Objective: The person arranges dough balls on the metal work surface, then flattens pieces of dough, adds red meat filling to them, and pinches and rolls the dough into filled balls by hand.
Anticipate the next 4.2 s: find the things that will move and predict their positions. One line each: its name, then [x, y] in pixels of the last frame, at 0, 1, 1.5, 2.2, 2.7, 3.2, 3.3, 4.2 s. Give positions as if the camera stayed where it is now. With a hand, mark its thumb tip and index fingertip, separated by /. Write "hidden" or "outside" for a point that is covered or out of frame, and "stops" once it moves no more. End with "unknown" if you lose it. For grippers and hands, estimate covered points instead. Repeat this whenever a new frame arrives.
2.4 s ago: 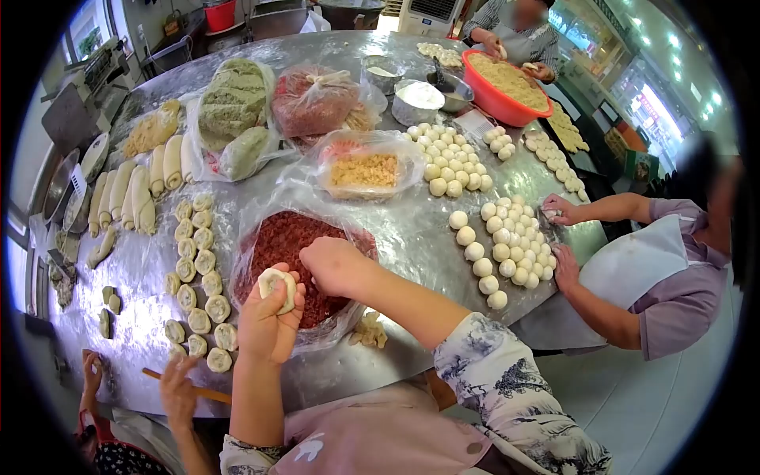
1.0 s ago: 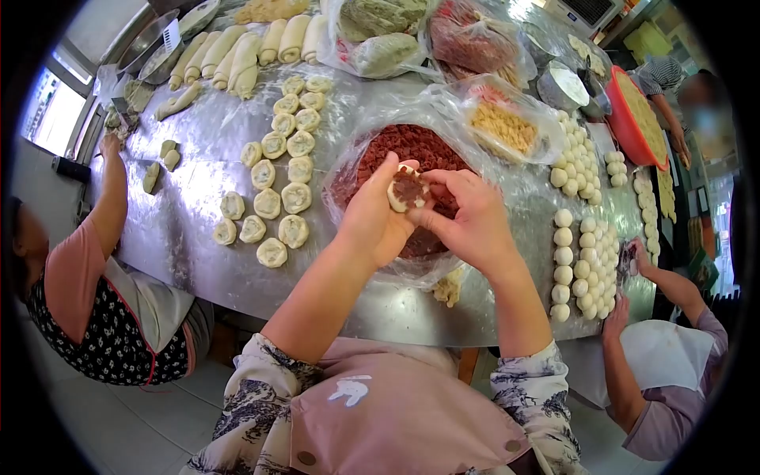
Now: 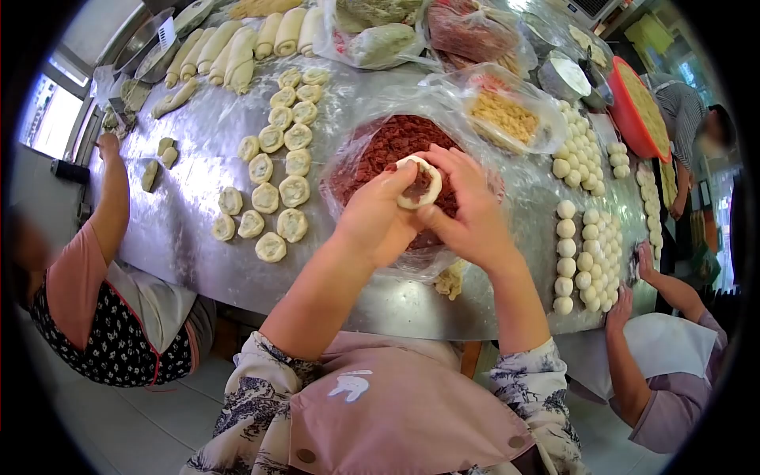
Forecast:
white dough piece: [418, 183] [439, 194] [448, 198] [461, 203] [429, 201] [412, 217] [434, 217] [570, 209]
left hand: [404, 162]/[428, 159] [432, 175]/[451, 156] [432, 209]/[449, 160] [423, 158]/[451, 177] [365, 157]/[429, 132] [416, 196]/[439, 188] [423, 199]/[448, 185] [354, 228]/[378, 205]
right hand: [419, 206]/[437, 154] [458, 168]/[443, 156] [446, 168]/[423, 170] [507, 187]/[469, 123] [442, 203]/[421, 186] [431, 210]/[401, 205] [434, 213]/[420, 195] [554, 225]/[565, 205]

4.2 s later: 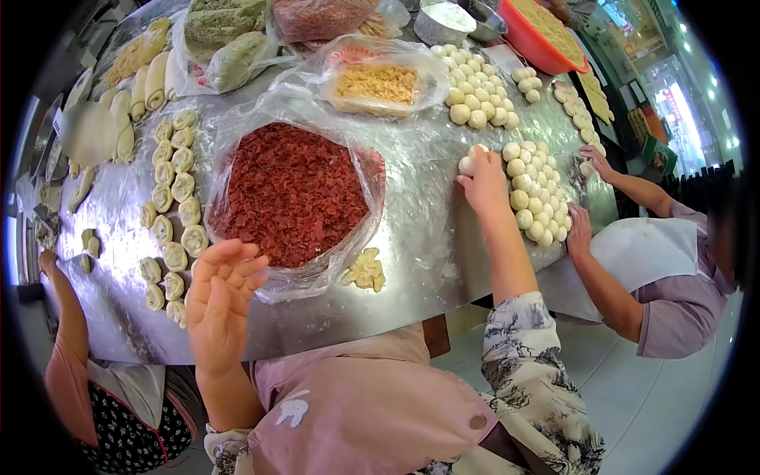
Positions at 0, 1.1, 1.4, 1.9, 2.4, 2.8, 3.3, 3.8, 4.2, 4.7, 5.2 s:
white dough piece: [177, 312] [187, 318] [174, 329] [280, 217] [274, 215] [267, 208] [261, 209] [269, 210] [261, 211] [277, 208] [295, 204]
pinch of red meat filling: hidden hidden hidden [309, 164] [268, 202] [264, 205] [258, 205] [263, 207] hidden hidden hidden
left hand: [212, 277]/[234, 242] [191, 315]/[181, 321] [166, 323]/[167, 309] [273, 205]/[288, 196] [245, 191]/[272, 177] [251, 193]/[268, 181] [241, 191]/[260, 181] [247, 191]/[266, 179] [276, 214]/[286, 189] [278, 190]/[299, 175] [266, 196]/[284, 175]
right hand: [467, 176]/[474, 151] [268, 206]/[267, 160] [303, 225]/[293, 205] [299, 176]/[300, 160] [279, 220]/[267, 187] [274, 206]/[271, 174] [281, 220]/[273, 199] [258, 257]/[252, 168] [247, 234]/[250, 198] [258, 193]/[257, 182] [318, 160]/[271, 149]

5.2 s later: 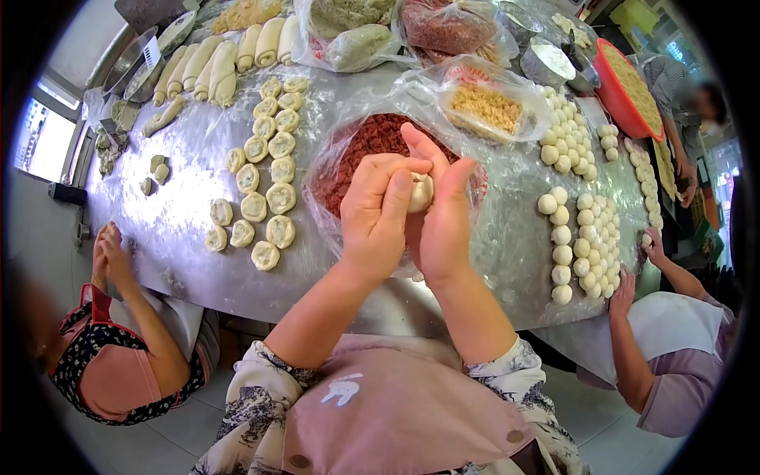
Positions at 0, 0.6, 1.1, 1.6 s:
white dough piece: [417, 191] [407, 195] [379, 205] [379, 203]
left hand: [403, 175]/[417, 162] [372, 172]/[422, 150] [333, 144]/[371, 187] [340, 158]/[393, 176]
right hand: [466, 159]/[411, 136] [416, 170]/[418, 126] [411, 197]/[430, 139] [394, 203]/[377, 191]

